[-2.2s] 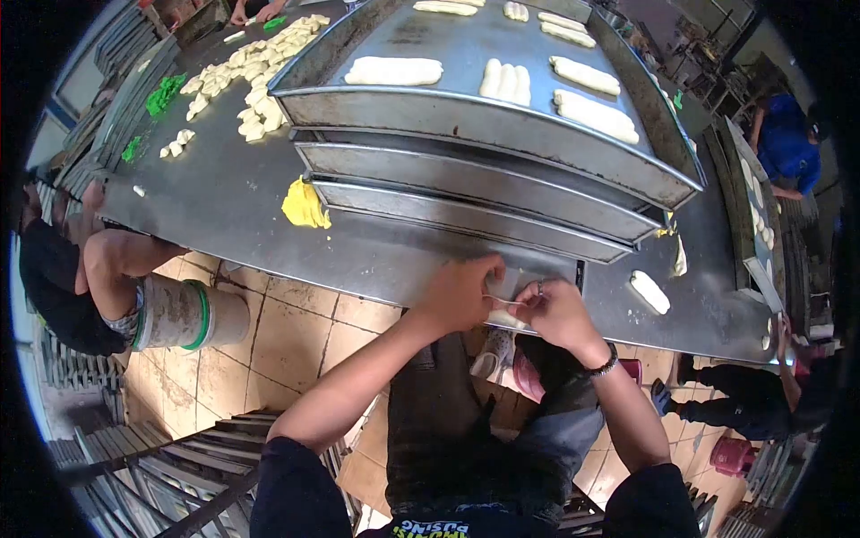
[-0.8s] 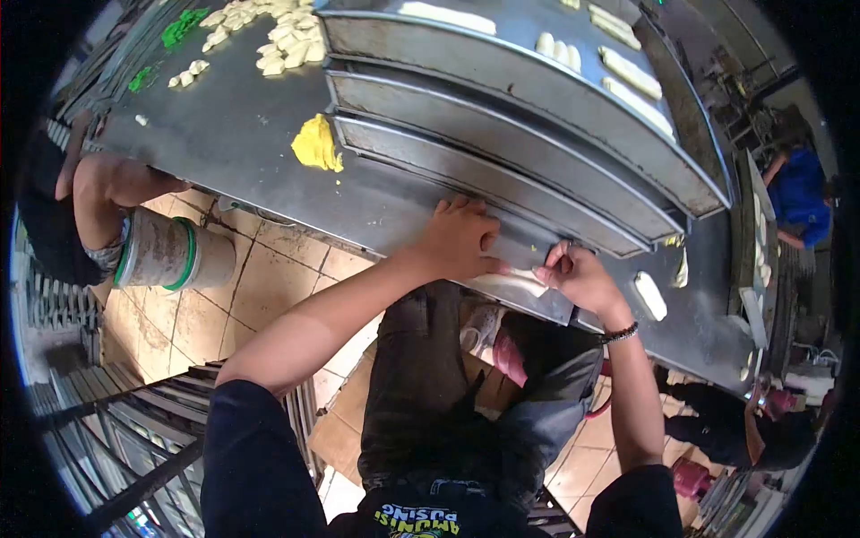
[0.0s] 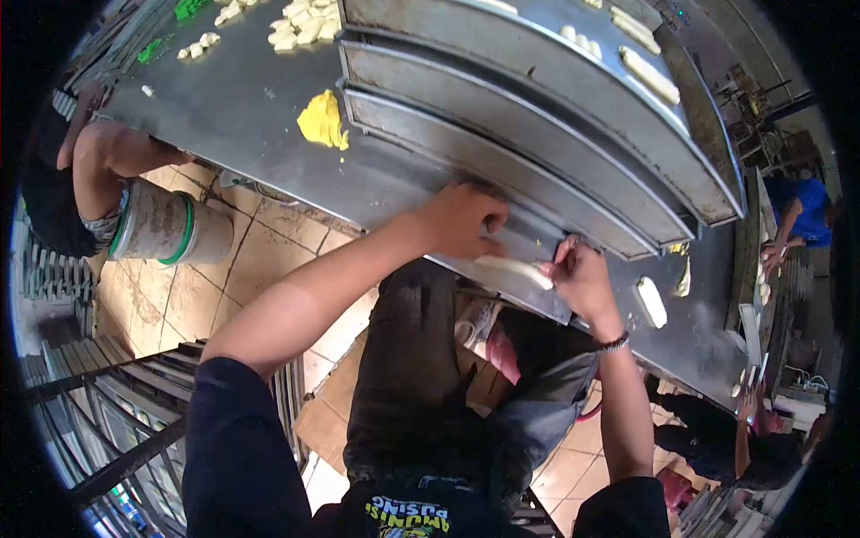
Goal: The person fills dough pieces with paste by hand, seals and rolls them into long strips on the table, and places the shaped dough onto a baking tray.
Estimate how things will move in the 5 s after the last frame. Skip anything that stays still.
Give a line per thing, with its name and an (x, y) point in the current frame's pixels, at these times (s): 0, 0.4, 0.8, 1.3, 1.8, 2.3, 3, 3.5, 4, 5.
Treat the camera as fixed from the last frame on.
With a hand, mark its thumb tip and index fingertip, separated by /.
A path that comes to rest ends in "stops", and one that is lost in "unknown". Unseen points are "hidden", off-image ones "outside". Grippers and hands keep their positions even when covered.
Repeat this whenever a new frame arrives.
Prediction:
rolled dough strip: (515, 270) (518, 267) (517, 264) (520, 261) (519, 255) (602, 306) (664, 296) (662, 296) (664, 299) hidden
bundle of dough strips: (650, 301) (650, 301) (650, 301) (650, 301) (650, 301) (650, 301) (650, 301) (652, 300) (654, 303) (715, 322)
left hand: (501, 255)/(489, 228) (498, 257)/(485, 232) (499, 256)/(488, 233) (505, 248)/(489, 230) (494, 237)/(492, 223) (564, 296)/(575, 282) (650, 275)/(660, 273) (637, 307)/(657, 272) (643, 310)/(664, 288) (683, 335)/(686, 297)
right hand: (541, 266)/(559, 262) (544, 268)/(561, 267) (550, 265)/(571, 265) (554, 257)/(572, 263) (565, 254)/(571, 253) (629, 321)/(636, 309) (668, 320)/(674, 310) (655, 334)/(673, 310) (653, 326)/(672, 303) (748, 325)/(752, 305)

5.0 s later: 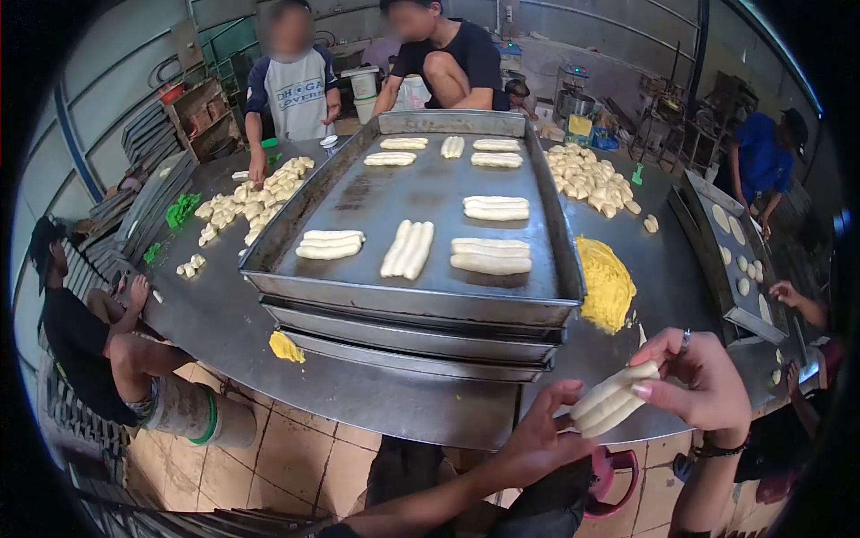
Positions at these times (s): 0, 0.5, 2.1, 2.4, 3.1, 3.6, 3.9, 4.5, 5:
bundle of dough strips: (614, 399) (480, 203) (498, 178) stops
dough piece: (642, 338) (642, 338) (642, 338) (642, 338) (642, 348) (637, 356) (574, 421) (477, 482) (508, 476)
left hand: (585, 426)/(584, 390) (368, 379)/(370, 362) (359, 385)/(356, 385) (358, 385)/(353, 389) (370, 406)/(373, 409) (463, 434)/(464, 425) (507, 472)/(510, 444) (473, 484)/(483, 478) (501, 470)/(507, 471)
right hand: (636, 389)/(636, 366) (488, 150)/(495, 153) (511, 151)/(520, 147) (683, 318)/(687, 311) (649, 355)/(654, 348) (636, 342)/(638, 338) (583, 431)/(593, 422) (491, 486)/(490, 478) (526, 477)/(525, 463)

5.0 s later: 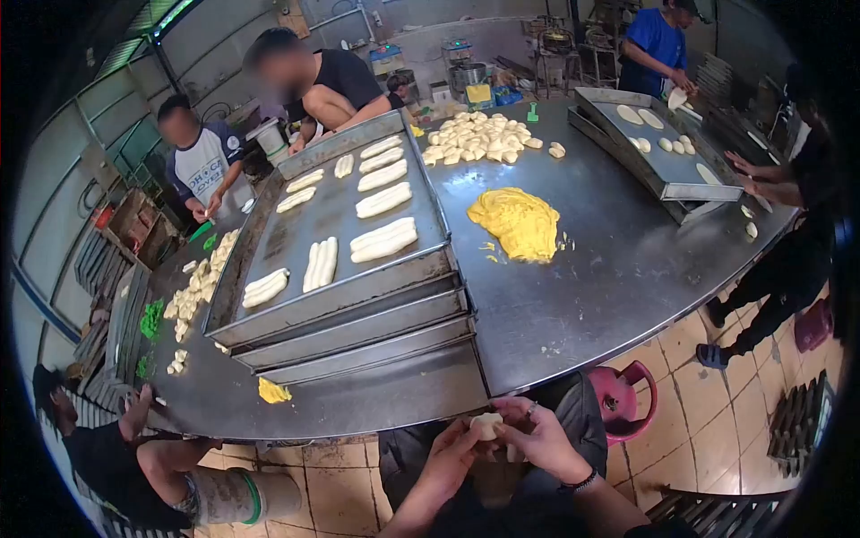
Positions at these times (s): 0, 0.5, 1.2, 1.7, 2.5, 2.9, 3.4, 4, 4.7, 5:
dough piece: (485, 426) (475, 417) (382, 410) (374, 427) (408, 448) (446, 444) (469, 447) (462, 452) (516, 457) (531, 453)
pinch of yellow paste: hidden hidden hidden (547, 264) (528, 385) (510, 453) (494, 450) (477, 450) hidden hidden
left hand: (474, 422)/(484, 423) (455, 396)/(470, 403) (349, 407)/(383, 399) (341, 422)/(374, 416) (404, 441)/(417, 433) (443, 440)/(458, 431) (447, 436)/(480, 435) (467, 443)/(482, 438) (512, 458)/(515, 454) (529, 443)/(519, 427)
right hand: (501, 421)/(497, 408) (480, 427)/(477, 423) (541, 258)/(548, 247) (550, 265)/(554, 261) (569, 292)/(570, 287) (514, 445)/(506, 448) (500, 451)/(495, 439) (496, 462)/(484, 446) (525, 453)/(525, 435) (542, 452)/(539, 445)

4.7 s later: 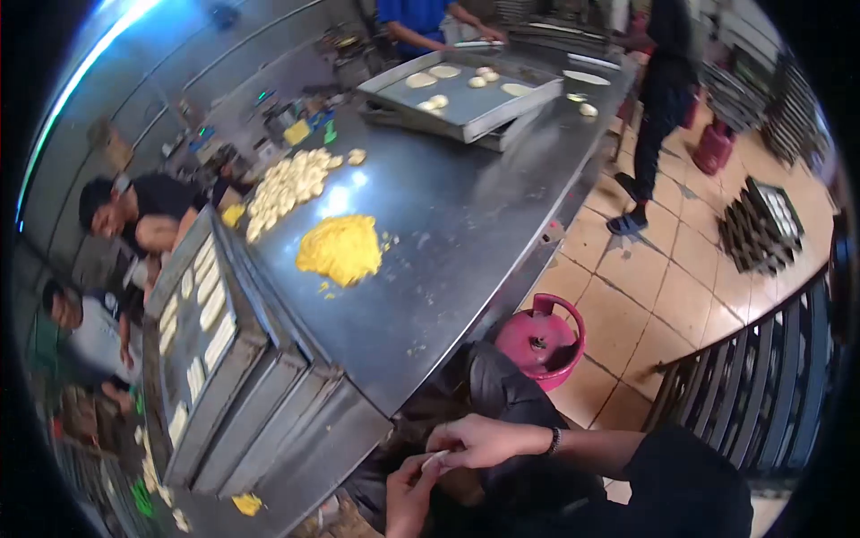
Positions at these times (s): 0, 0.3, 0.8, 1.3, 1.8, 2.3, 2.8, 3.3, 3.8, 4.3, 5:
dough piece: (435, 461) (445, 450) (457, 420) (433, 355) (432, 349) (440, 349) (432, 349) (433, 349) (429, 345) (427, 344) (422, 342)
left hand: (435, 462)/(439, 456) (441, 443)/(424, 433) (436, 422)/(414, 401) (419, 353)/(400, 343) (410, 355)/(390, 347) (427, 345)/(406, 352) (423, 340)/(398, 351) (418, 352)/(388, 358) (409, 353)/(386, 354) (406, 356)/(386, 355) (395, 346)/(380, 344)
right hand: (436, 456)/(431, 438) (450, 448)/(450, 440) (460, 408)/(456, 403) (434, 351)/(434, 335) (435, 335)/(438, 314) (436, 336)/(437, 320) (434, 341)/(441, 321) (437, 331)/(438, 311) (433, 332)/(434, 310) (433, 328)/(437, 309) (429, 319)/(436, 302)

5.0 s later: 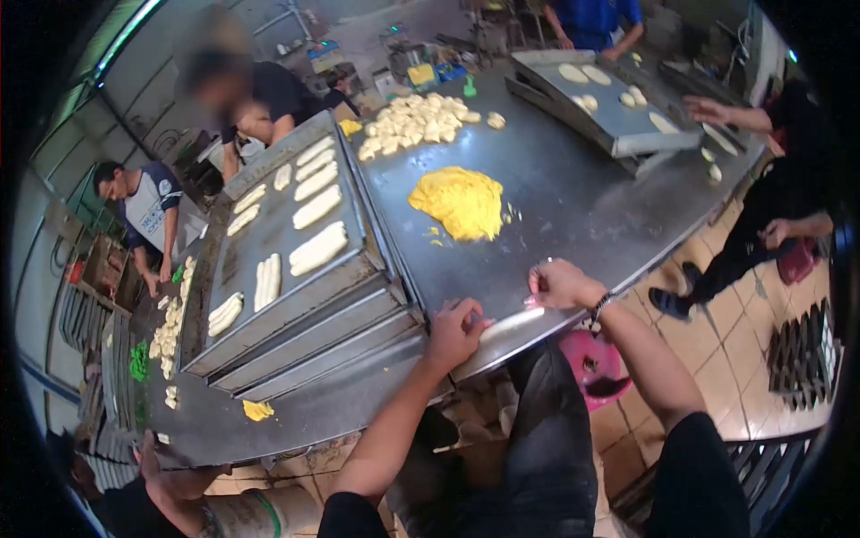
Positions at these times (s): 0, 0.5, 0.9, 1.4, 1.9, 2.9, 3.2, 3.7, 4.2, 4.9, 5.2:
dough piece: hidden hidden hidden hidden hidden (321, 438) (434, 428) (448, 440) (449, 434) (371, 417) (355, 404)
left hand: (488, 317)/(475, 309) (488, 316)/(475, 308) (480, 317)/(475, 311) (222, 400)/(219, 399) (226, 363)/(217, 361) (330, 448)/(322, 436) (443, 445)/(428, 423) (432, 442)/(438, 434) (434, 431)/(441, 430) (363, 410)/(380, 408) (339, 402)/(358, 394)
right hand: (528, 305)/(539, 292) (524, 298)/(536, 288) (529, 277)/(541, 279) (531, 270)/(545, 276) (533, 268)/(548, 278) (525, 304)/(528, 312) (449, 439)/(442, 420) (462, 439)/(458, 431) (458, 431)/(448, 421) (478, 247)/(475, 227) (489, 218)/(489, 195)

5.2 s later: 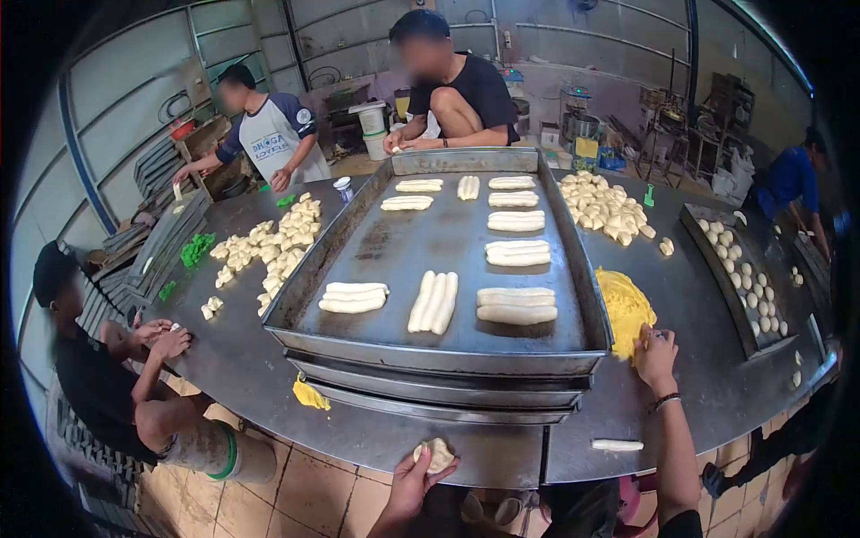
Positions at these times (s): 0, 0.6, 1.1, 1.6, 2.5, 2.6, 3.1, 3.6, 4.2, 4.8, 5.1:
dough piece: (435, 456) (436, 456) (439, 454) (500, 479) (539, 526) (537, 523) (541, 528) (576, 535) (641, 474) (638, 429) (638, 426)
pinch of yellow paste: hidden (644, 348) (609, 425) (569, 498) (546, 534) (543, 531) hidden hidden hidden hidden hidden
left hand: (422, 448)/(442, 447) (427, 448)/(443, 445) (438, 452)/(446, 443) (499, 476)/(509, 473) (547, 515)/(555, 512) (544, 513)/(555, 513) (549, 529)/(554, 517) (573, 532)/(562, 517) (629, 469)/(626, 453) (640, 421)/(638, 400) (628, 414)/(624, 395)
right hand: (637, 344)/(647, 323) (639, 353)/(644, 345) (611, 431)/(612, 422) (570, 498)/(569, 494) (561, 524)/(564, 517) (555, 526)/(556, 518) (558, 528)/(564, 512) (586, 532)/(581, 526) (657, 472)/(655, 467) (646, 424)/(649, 420) (647, 420)/(659, 408)

